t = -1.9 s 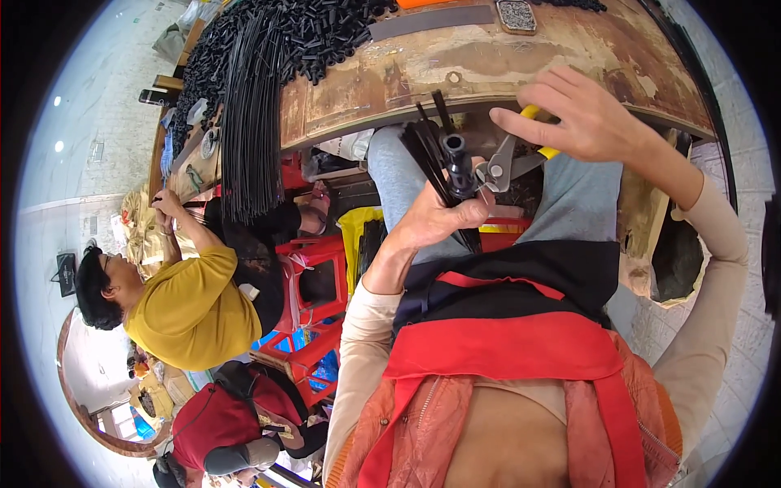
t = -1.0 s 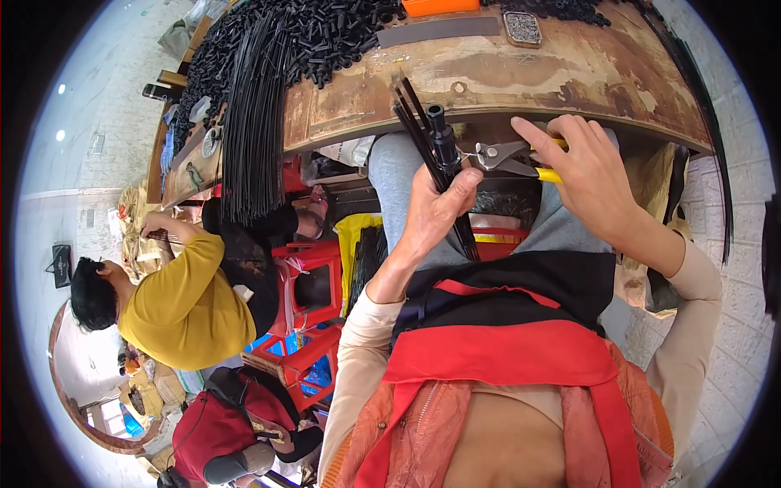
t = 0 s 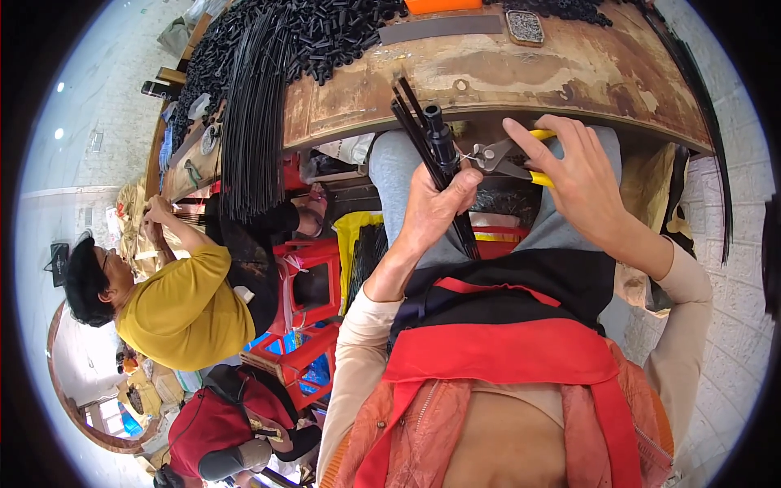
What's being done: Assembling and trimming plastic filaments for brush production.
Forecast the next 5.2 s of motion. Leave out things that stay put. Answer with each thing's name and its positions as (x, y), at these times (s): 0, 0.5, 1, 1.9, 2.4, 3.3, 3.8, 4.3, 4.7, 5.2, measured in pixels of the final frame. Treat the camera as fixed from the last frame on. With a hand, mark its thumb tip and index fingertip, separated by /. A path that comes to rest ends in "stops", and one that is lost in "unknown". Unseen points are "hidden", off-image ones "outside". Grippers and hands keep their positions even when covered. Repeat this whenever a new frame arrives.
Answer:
yellow-handled pliers: (520, 157) (513, 158) (526, 172) (528, 194) (532, 203) (524, 180) (542, 194) (517, 31) (520, 8) (533, 41)
black rib bundle with plastic hub: (442, 165) (440, 164) (451, 159) (454, 163) (461, 161) (460, 161) (458, 183) (460, 135) (452, 144) (436, 168)
left hand: (476, 172)/(465, 181) (476, 172)/(462, 178) (482, 176)/(476, 168) (481, 163)/(497, 140) (494, 177)/(512, 156) (490, 166)/(486, 155) (492, 202)/(493, 186) (473, 134)/(487, 127) (463, 140)/(481, 139) (444, 160)/(466, 149)
right hand: (546, 162)/(515, 121) (548, 155)/(512, 117) (538, 198)/(541, 146) (552, 236)/(539, 195) (554, 248)/(525, 229) (531, 192)/(536, 206) (536, 223)/(547, 237) (545, 45)/(535, 38) (527, 29)/(533, 27) (516, 55)/(513, 61)

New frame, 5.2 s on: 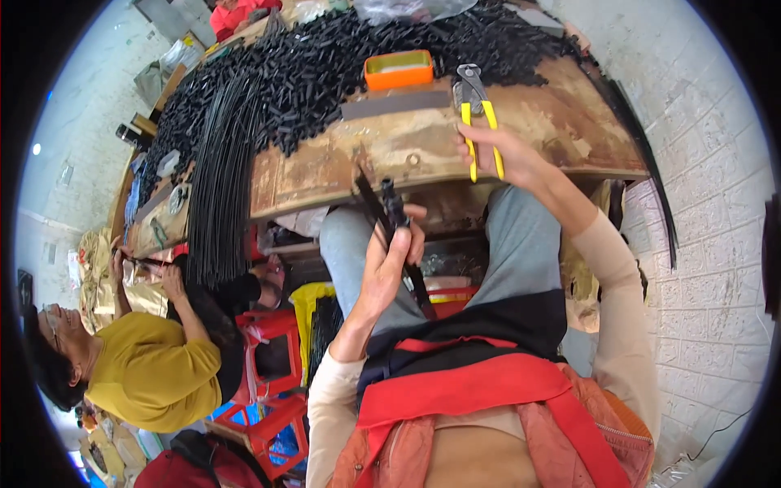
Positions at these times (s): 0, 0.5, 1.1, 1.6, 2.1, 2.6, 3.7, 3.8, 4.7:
yellow-handled pliers: (477, 117) (481, 206) (492, 210) (472, 188) (488, 247) (485, 259) (506, 136) stops
black rib bundle with plastic hub: (395, 234) (407, 244) (420, 243) (414, 240) (420, 232) (413, 241) (457, 223) (513, 205) (470, 249)
left hand: (403, 227)/(421, 216) (398, 236)/(430, 209) (421, 246)/(441, 210) (409, 235)/(440, 197) (413, 227)/(448, 225) (403, 240)/(446, 234) (295, 221)/(326, 208) (358, 219)/(389, 200) (470, 244)/(463, 232)
right hand: (462, 127)/(459, 133) (445, 239)/(446, 230) (455, 237)/(455, 227) (455, 220)/(462, 205) (497, 255)/(488, 248) (488, 268)/(500, 291) (535, 235)/(528, 200) (583, 203)/(586, 174) (480, 244)/(479, 230)

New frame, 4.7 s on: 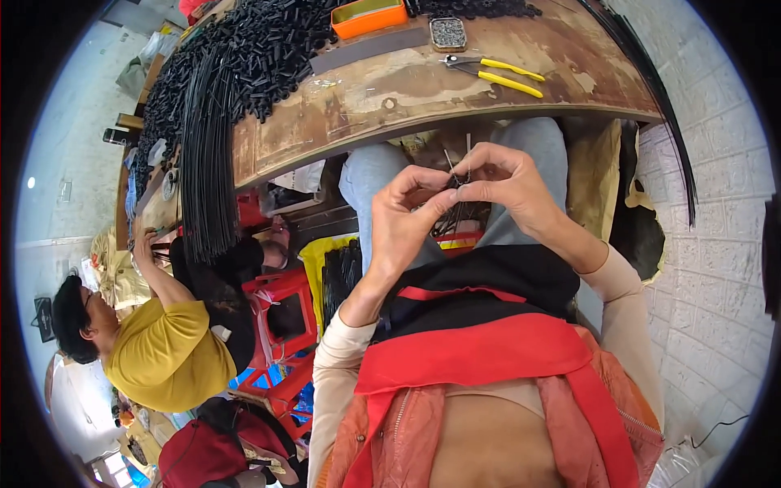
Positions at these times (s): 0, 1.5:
left hand: (453, 195)/(445, 182) (432, 205)/(439, 190)

